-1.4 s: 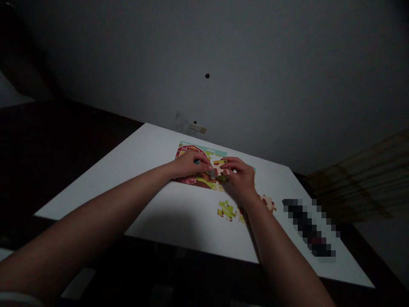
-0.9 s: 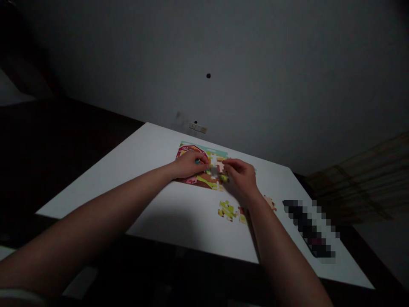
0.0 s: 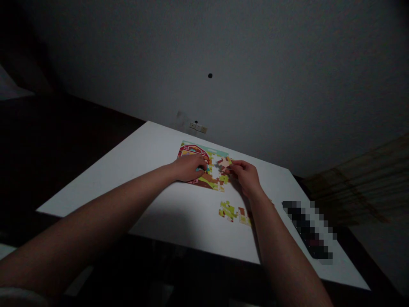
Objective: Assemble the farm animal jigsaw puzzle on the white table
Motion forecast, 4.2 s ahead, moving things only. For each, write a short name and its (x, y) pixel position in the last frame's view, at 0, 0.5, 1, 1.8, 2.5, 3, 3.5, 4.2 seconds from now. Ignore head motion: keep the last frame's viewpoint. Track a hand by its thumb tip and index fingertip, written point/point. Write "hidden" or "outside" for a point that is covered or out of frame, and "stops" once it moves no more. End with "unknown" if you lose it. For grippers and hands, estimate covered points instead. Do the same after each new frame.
pink and brown puzzle piece: (224, 164) (229, 160) (223, 168) (224, 173) (220, 169) (224, 173) (220, 165) (218, 164)
fence puzzle piece with teal back: hidden hidden hidden (205, 163) (210, 170) (198, 157) stops
left hand: (203, 172)/(206, 173) (202, 172)/(205, 174) (202, 173)/(205, 174) (202, 167)/(213, 158) (202, 168)/(208, 168) (195, 160)/(202, 157) unknown
right hand: (228, 164)/(231, 164) (232, 163)/(235, 165) (226, 165)/(228, 163) (225, 166)/(224, 166) (218, 171)/(217, 165) (222, 174)/(222, 170) (222, 168)/(219, 162) (220, 170)/(219, 167)

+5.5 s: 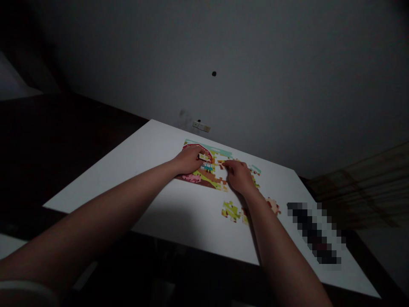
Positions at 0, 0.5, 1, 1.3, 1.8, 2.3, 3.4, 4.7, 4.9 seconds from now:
fence puzzle piece with teal back: (204, 157) (204, 157) (204, 157) (204, 157) (203, 157) (204, 157) (204, 156) (215, 167) (215, 167)
left hand: (201, 161)/(208, 157) (202, 161)/(207, 156) (202, 160)/(207, 156) (201, 160)/(207, 156) (202, 161)/(208, 157) (202, 161)/(209, 157) (203, 161)/(209, 157) (211, 162)/(215, 161) (209, 162)/(214, 161)
right hand: (229, 171)/(221, 165) (223, 166)/(224, 161) (224, 164)/(219, 159) (220, 167)/(216, 158) (224, 164)/(224, 158) (227, 159)/(227, 157) (231, 164)/(232, 161) (221, 168)/(218, 167) (229, 161)/(223, 166)

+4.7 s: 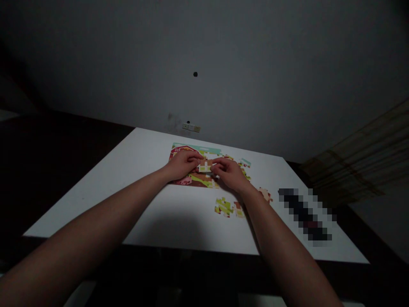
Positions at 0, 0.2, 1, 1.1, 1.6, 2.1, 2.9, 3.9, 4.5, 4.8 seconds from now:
fence puzzle piece with teal back: (205, 166) (206, 166) (226, 181) (226, 182) (223, 183) (223, 182) (219, 183) stops
left hand: (200, 163)/(205, 161) (199, 162)/(204, 161) (201, 174)/(203, 165) (200, 174)/(203, 165) (200, 174)/(203, 165) (199, 173)/(203, 165) (200, 174)/(204, 167) (206, 184)/(211, 177) (206, 188)/(213, 188) (206, 188)/(213, 188)
right hand: (211, 167)/(208, 166) (217, 159)/(213, 165) (225, 181)/(225, 179) (224, 181)/(224, 180) (222, 182)/(219, 180) (220, 184)/(218, 179) (217, 182)/(217, 180) (225, 187)/(218, 181) (218, 184)/(217, 179) (219, 179)/(217, 179)

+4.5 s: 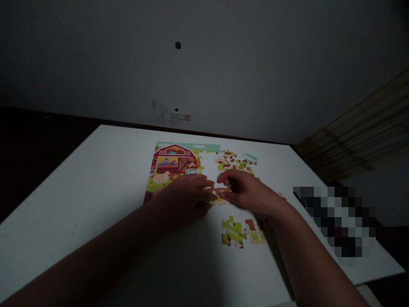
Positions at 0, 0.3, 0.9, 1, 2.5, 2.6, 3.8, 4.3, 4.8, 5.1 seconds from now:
fence puzzle piece with teal back: (221, 195) (223, 196) (222, 196) (222, 196) (232, 190) (231, 190) (227, 185) (230, 185) (227, 185) (227, 183)
right hand: (221, 194)/(219, 186) (222, 188)/(219, 189) (220, 191)/(215, 180) (221, 197)/(216, 182) (231, 185)/(218, 184) (230, 185)/(218, 181) (234, 191)/(219, 175) (229, 194)/(222, 177) (227, 193)/(217, 181) (227, 189)/(220, 179)

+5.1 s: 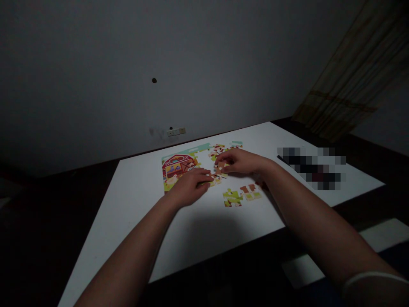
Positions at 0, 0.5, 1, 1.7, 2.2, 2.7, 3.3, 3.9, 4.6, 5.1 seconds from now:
fence puzzle piece with teal back: (220, 168) (222, 173) (222, 165) (236, 172) hidden hidden hidden (232, 170) (230, 173) (230, 174)
brown and yellow fence puzzle piece: (251, 192) (251, 192) (251, 192) (249, 192) (223, 173) (216, 179) (225, 177) stops
right hand: (222, 172)/(215, 167) (226, 173)/(220, 169) (222, 167)/(223, 163) (252, 199)/(249, 191) (223, 172)/(220, 170) (220, 174)/(218, 174) (234, 174)/(226, 167) (233, 176)/(228, 172) (227, 171)/(228, 169) (226, 172)/(227, 173)

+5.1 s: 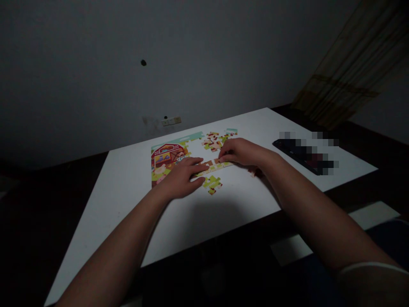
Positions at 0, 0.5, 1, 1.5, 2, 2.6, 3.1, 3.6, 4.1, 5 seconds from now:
green puzzle piece: (213, 184) (213, 184) (213, 184) (213, 184) (214, 184) (215, 186) (217, 189) (219, 190) (205, 176) (185, 149)
left hand: (203, 178)/(209, 169) (204, 179)/(209, 169) (197, 177)/(204, 170) (187, 172)/(190, 173) (182, 161)/(177, 151) (179, 166)/(173, 155) (174, 158)/(171, 152) (175, 160)/(171, 153) stops
right hand: (219, 161)/(220, 162) (225, 167)/(220, 165) (220, 150)/(209, 147) (226, 147)/(221, 146) (218, 194)/(206, 183) (216, 197)/(202, 187) (220, 199)/(212, 198) (222, 200)/(206, 195) (198, 174)/(196, 173) (181, 152)/(181, 153)

